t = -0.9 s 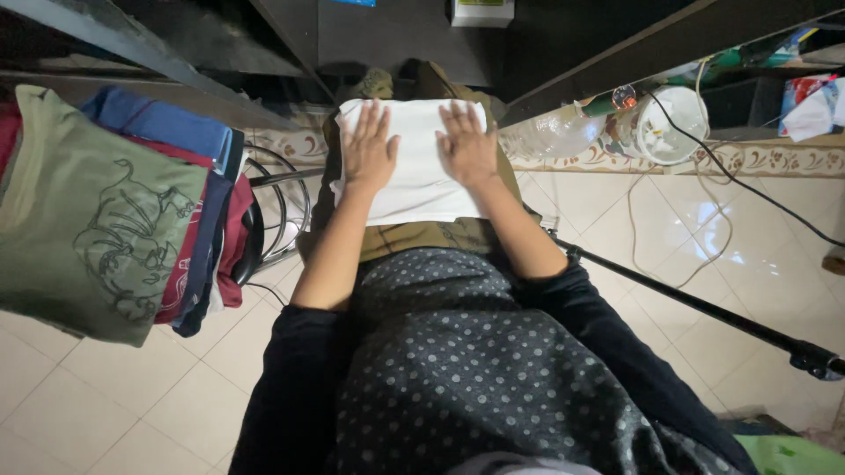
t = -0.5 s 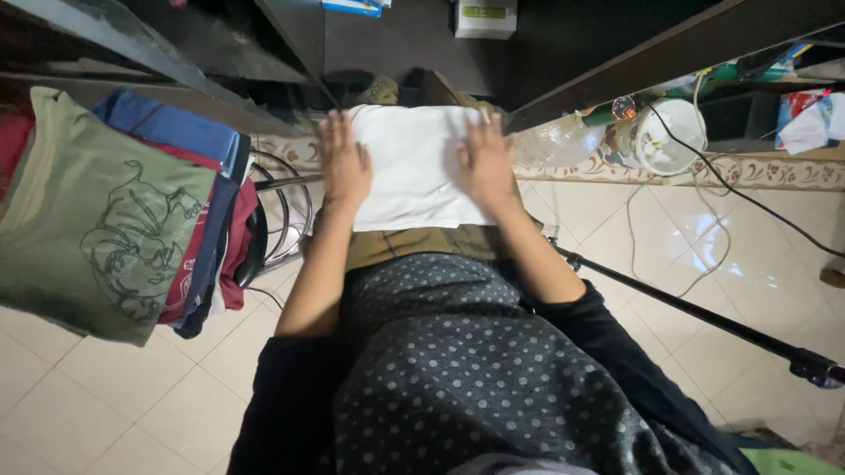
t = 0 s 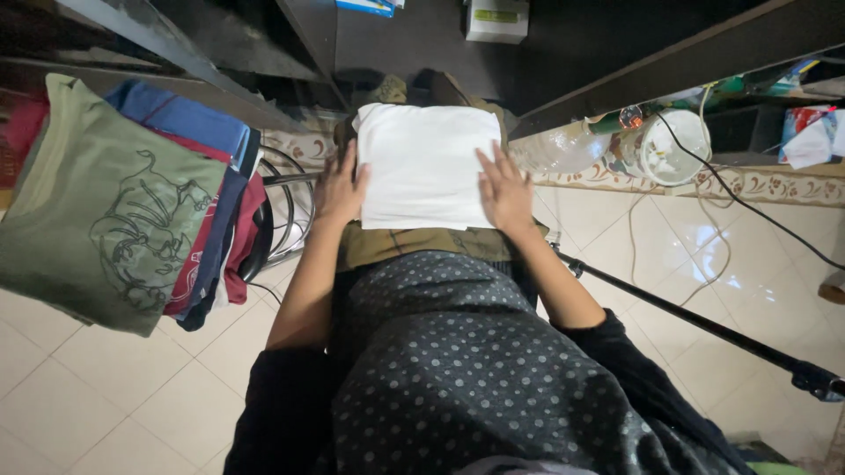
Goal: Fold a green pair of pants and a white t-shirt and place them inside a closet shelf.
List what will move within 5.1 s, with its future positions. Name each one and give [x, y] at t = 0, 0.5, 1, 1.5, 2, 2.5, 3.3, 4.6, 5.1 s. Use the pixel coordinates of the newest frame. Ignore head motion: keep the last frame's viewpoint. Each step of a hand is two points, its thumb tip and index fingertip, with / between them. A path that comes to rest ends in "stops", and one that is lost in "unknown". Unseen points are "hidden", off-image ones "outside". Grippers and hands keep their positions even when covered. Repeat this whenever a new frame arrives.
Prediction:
white buttoned t-shirt: [425, 166] [425, 166] [433, 160] [446, 180] [438, 156] [443, 154] [439, 155] [444, 169] [448, 167]
left hand: [368, 167]/[351, 140] [356, 159]/[352, 162] [347, 163]/[330, 110] [392, 177]/[388, 144] [372, 92]/[376, 98] [396, 172]/[372, 142] [435, 154]/[424, 127] [404, 155]/[383, 158] [417, 159]/[400, 145]
right hand: [477, 176]/[475, 151] [363, 241]/[364, 179] [399, 182]/[386, 157] [522, 166]/[517, 141] [469, 131]/[481, 117] [502, 164]/[516, 144] [452, 155]/[454, 129] [491, 170]/[515, 170] [486, 173]/[499, 157]

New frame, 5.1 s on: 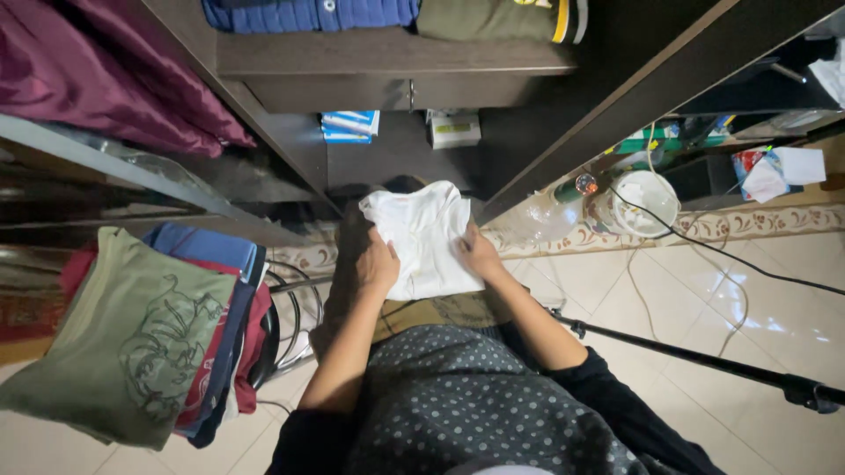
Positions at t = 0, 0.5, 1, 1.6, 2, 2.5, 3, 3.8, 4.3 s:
white buttoned t-shirt: [421, 243] [425, 238] [455, 172] [521, 67] outside outside outside outside outside
left hand: [392, 242]/[375, 233] [399, 245]/[392, 216] [420, 197]/[417, 155] [463, 97]/[477, 33] outside outside outside outside [475, 29]/outside
right hand: [457, 241]/[467, 225] [461, 240]/[463, 220] [497, 201]/[506, 168] [568, 134]/[585, 77] [590, 10]/outside outside outside outside [537, 30]/outside

